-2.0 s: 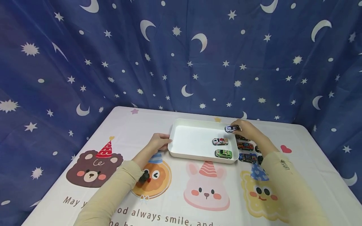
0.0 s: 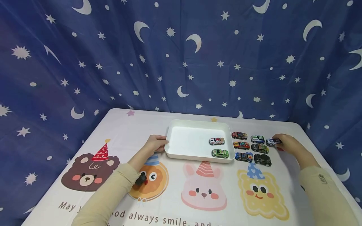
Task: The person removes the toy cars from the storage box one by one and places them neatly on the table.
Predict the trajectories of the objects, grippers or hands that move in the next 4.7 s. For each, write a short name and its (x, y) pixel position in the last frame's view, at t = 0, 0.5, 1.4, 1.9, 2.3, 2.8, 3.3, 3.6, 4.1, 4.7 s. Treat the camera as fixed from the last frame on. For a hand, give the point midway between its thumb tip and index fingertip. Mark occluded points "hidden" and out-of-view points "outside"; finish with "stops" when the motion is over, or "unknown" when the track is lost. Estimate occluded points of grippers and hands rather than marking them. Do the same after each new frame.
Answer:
right hand: (274, 143) (274, 145) (273, 140) (262, 135) (250, 132) (234, 133) (222, 136) (217, 137) (214, 140) (214, 142)

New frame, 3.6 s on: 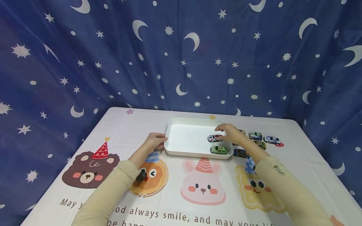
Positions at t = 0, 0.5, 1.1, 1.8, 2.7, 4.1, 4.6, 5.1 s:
red and white toy car: (215, 139) (215, 138) (215, 138) (215, 137) (220, 134) (252, 142) (268, 144) (275, 146)
right hand: (216, 135) (213, 137) (213, 139) (212, 137) (217, 136) (248, 143) (264, 144) (272, 147)

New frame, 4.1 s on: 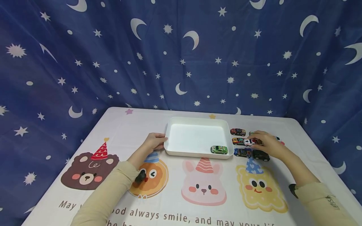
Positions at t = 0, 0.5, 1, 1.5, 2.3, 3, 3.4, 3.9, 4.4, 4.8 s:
red and white toy car: (253, 142) (269, 143) (276, 146) stops
right hand: (248, 143) (265, 144) (272, 146) (275, 147) (275, 148) (272, 145) (266, 143) (252, 140) (234, 143) (224, 144)

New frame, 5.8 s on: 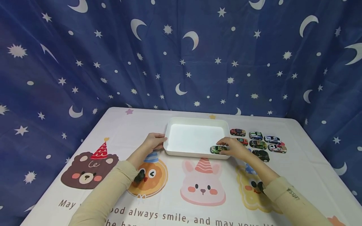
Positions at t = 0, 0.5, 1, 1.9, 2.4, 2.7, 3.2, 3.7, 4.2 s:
green toy car: (219, 149) (219, 150) (219, 149) (237, 146) (257, 151) (263, 149) (277, 153) (281, 157) hidden
right hand: (217, 149) (218, 150) (218, 150) (236, 146) (255, 151) (263, 150) (275, 154) (280, 158) unknown

